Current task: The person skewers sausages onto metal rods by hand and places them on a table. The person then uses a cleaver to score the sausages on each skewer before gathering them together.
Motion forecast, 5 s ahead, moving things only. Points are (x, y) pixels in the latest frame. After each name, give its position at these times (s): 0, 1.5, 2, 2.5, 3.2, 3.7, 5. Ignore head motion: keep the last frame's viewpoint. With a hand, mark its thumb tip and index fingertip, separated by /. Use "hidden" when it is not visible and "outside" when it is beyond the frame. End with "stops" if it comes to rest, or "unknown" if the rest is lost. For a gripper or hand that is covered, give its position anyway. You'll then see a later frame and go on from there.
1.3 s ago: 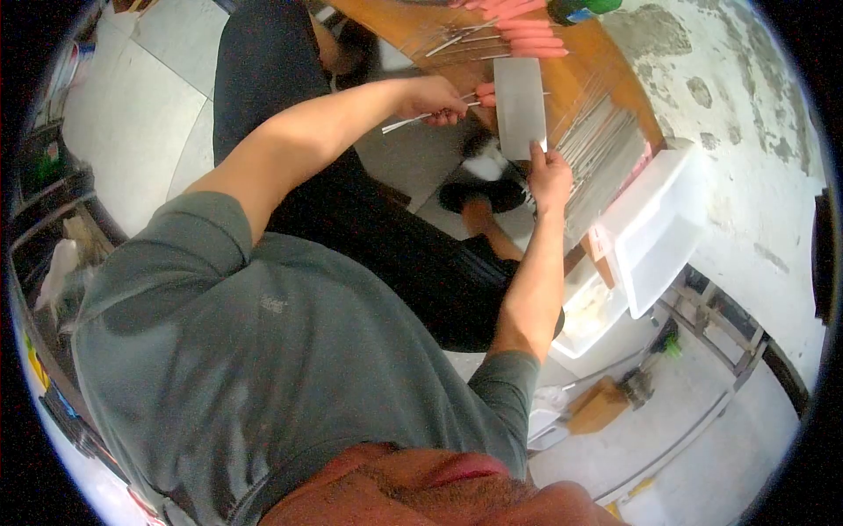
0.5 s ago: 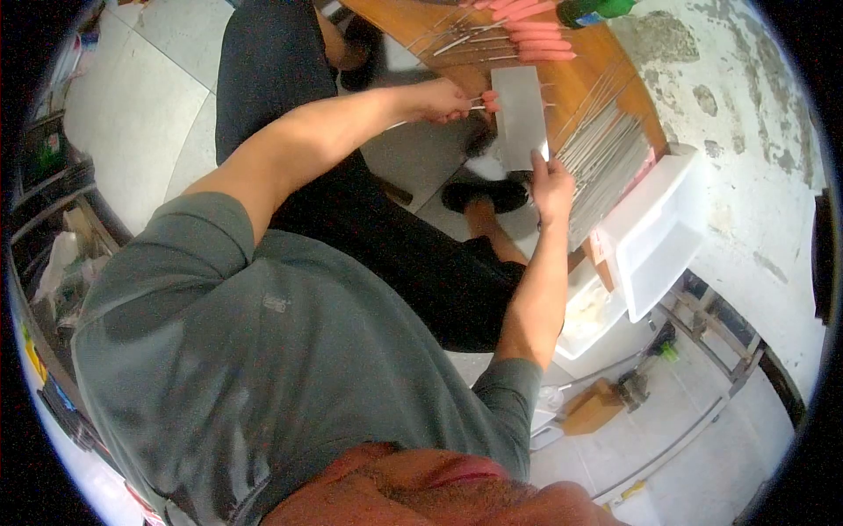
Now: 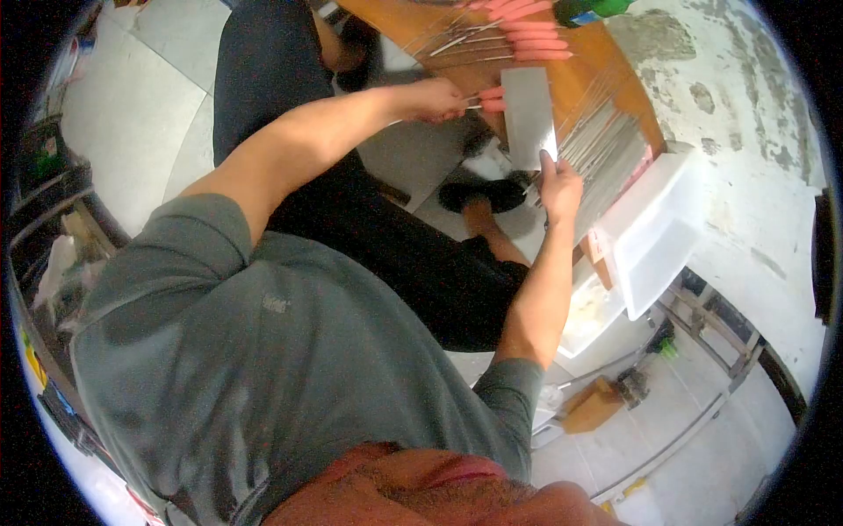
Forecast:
steel cleaver: (529, 118) (548, 126) (628, 128) (633, 123) (631, 126) (627, 125) (616, 122)
pair of skewered sausages: (493, 99) (502, 98) (541, 35) (536, 36) (536, 36) (536, 36) hidden
pair of skewered sausages: hidden hidden (522, 9) (522, 9) (526, 14) (526, 16) (537, 97)
left hand: (463, 110)/(456, 117) (459, 103)/(450, 113) (512, 54)/(500, 50) (479, 25)/(473, 20) (489, 27)/(478, 26) (494, 43)/(486, 35) (483, 105)/(472, 108)
right hand: (543, 153)/(546, 169) (559, 164)/(562, 175) (621, 172)/(606, 188) (620, 174)/(604, 192) (619, 177)/(605, 191) (620, 179)/(606, 194) (610, 172)/(599, 187)

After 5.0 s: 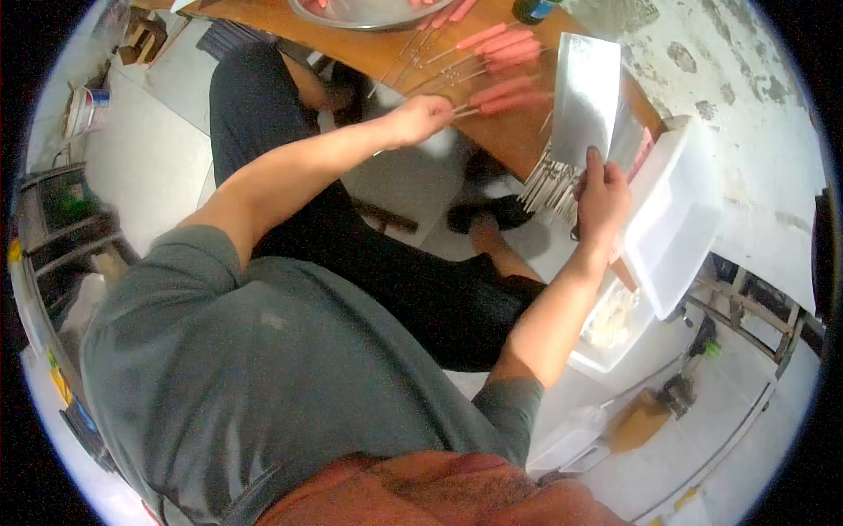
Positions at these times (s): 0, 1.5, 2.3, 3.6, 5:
steel cleaver: (586, 100) (505, 116) (509, 135) (532, 134) (507, 120)
pair of skewered sausages: (502, 96) (472, 118) (470, 115) (479, 113) (469, 117)
left hand: (453, 116)/(446, 122) (453, 129)/(449, 142) (446, 130)/(443, 136) (444, 125)/(437, 136) (451, 136)/(450, 148)
right hand: (592, 153)/(586, 173) (522, 152)/(531, 166) (529, 169)/(539, 184) (546, 167)/(560, 179) (526, 156)/(533, 171)

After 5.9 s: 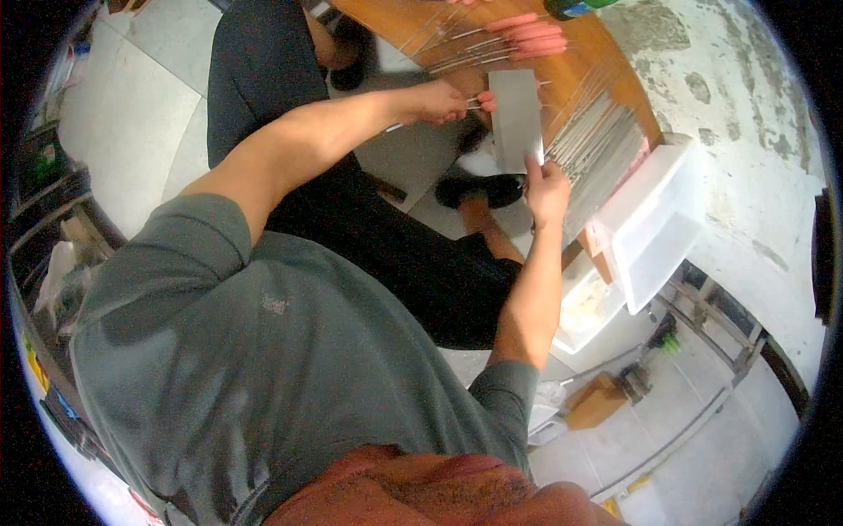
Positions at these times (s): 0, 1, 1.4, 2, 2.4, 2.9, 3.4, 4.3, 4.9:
steel cleaver: (516, 120) (537, 120) (542, 126) (550, 126) (614, 131) (612, 121) (609, 118) (569, 116) (520, 106)
pair of skewered sausages: (486, 100) (495, 98) (498, 100) (501, 99) (529, 84) (523, 19) (524, 25) (524, 25) hidden
pair of skewered sausages: hidden hidden hidden hidden hidden outside outside (513, 100) (487, 103)
left hand: (465, 111)/(459, 120) (460, 108)/(455, 116) (460, 108)/(454, 118) (457, 106)/(453, 115) (481, 90)/(470, 96) (483, 30)/(474, 25) (456, 16)/(452, 11) (458, 106)/(455, 116) (464, 111)/(454, 120)
right hand: (531, 156)/(537, 171) (550, 158)/(553, 172) (555, 163)/(556, 175) (558, 162)/(559, 177) (609, 171)/(594, 189) (604, 165)/(590, 187) (604, 165)/(593, 185) (572, 158)/(568, 171) (531, 147)/(534, 157)

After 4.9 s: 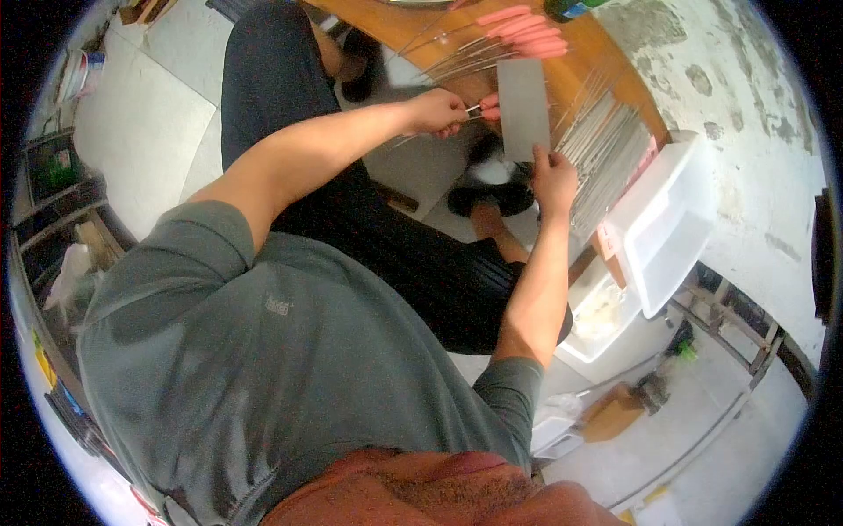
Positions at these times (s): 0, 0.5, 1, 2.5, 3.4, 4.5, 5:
steel cleaver: (524, 109) (523, 111) (521, 108) (548, 112) (568, 125) (584, 135) (554, 118)
left hand: (469, 115)/(460, 125) (467, 118)/(462, 126) (467, 119)/(461, 128) (459, 113)/(450, 121) (454, 112)/(447, 120) (450, 116)/(442, 113) (470, 118)/(468, 129)
right hand: (536, 148)/(541, 159) (536, 150)/(540, 162) (534, 148)/(538, 161) (556, 149)/(560, 167) (570, 162)/(570, 178) (582, 171)/(575, 189) (562, 156)/(556, 178)

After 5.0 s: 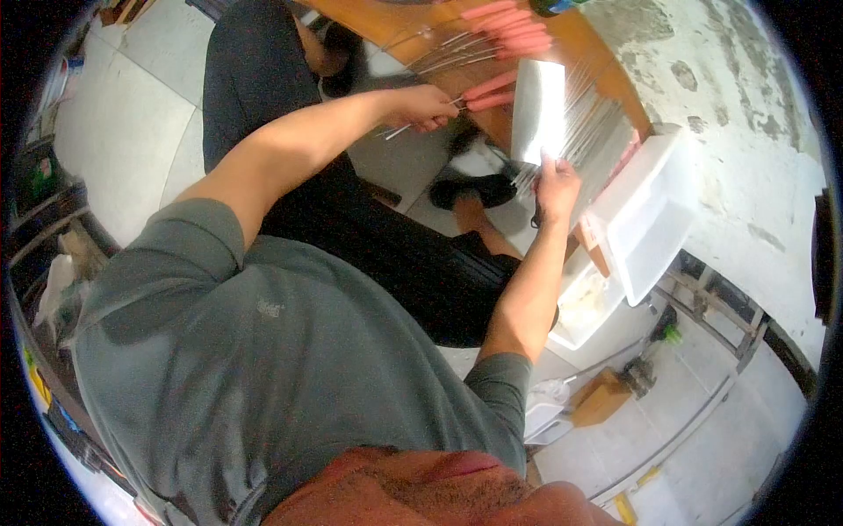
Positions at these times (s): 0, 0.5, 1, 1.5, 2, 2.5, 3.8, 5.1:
steel cleaver: (539, 112) (524, 109) (507, 106) (502, 104) (503, 102) (502, 116) (530, 124) (597, 116)
pair of skewered sausages: (490, 92) (482, 94) (471, 96) (469, 100) (470, 100) (470, 103) (481, 102) (523, 45)
left hand: (455, 113)/(452, 123) (452, 115)/(447, 125) (446, 105)/(441, 119) (449, 107)/(441, 123) (450, 109)/(441, 120) (452, 107)/(441, 118) (441, 109)/(434, 116) (489, 58)/(473, 60)
right hand: (547, 150)/(540, 171) (534, 146)/(531, 166) (519, 143)/(522, 159) (514, 140)/(517, 150) (517, 137)/(519, 151) (520, 153)/(524, 170) (542, 157)/(547, 171) (596, 156)/(583, 175)

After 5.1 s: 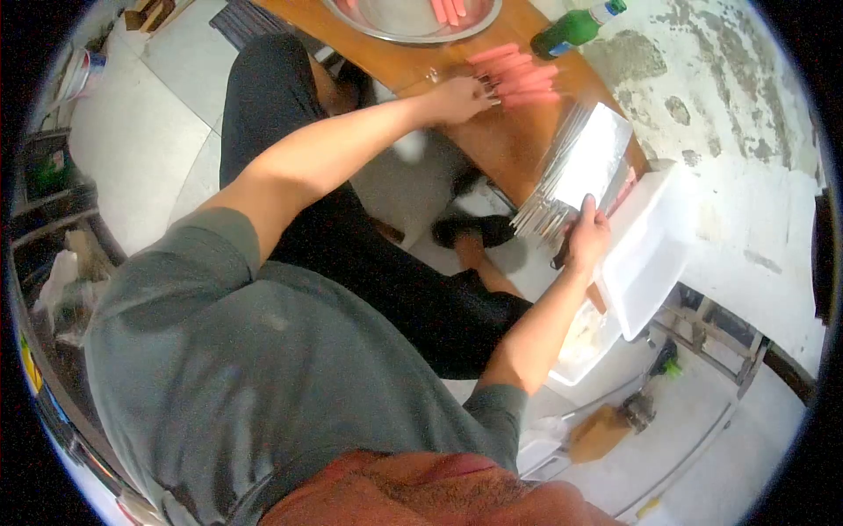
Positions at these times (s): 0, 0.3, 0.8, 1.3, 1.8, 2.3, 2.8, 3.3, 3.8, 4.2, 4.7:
steel cleaver: (591, 158) (590, 154) (594, 148) (587, 146) (527, 149) (506, 150) (513, 155) (523, 154) (521, 161) (531, 163) (530, 174)
pair of skewered sausages: (523, 91) (507, 63) (498, 57) (498, 57) hidden hidden hidden hidden hidden hidden hidden
single skewered sausage: hidden hidden hidden (451, 47) (486, 149) (477, 143) (480, 142) stops
left hand: (491, 103)/(476, 105) (482, 82)/(469, 83) (429, 65)/(424, 63) (428, 63)/(422, 58) (458, 151)/(452, 151) (455, 151)/(446, 157) (458, 149)/(448, 157) (458, 148)/(444, 157) (453, 144)/(441, 151) stops
right hand: (591, 197)/(577, 215) (586, 198)/(575, 220) (590, 197)/(580, 218) (583, 193)/(573, 216) (536, 188)/(536, 198) (518, 184)/(522, 196) (521, 193)/(525, 207) (528, 190)/(531, 205) (533, 194)/(536, 210) (541, 196)/(542, 212) (540, 207)/(541, 225)

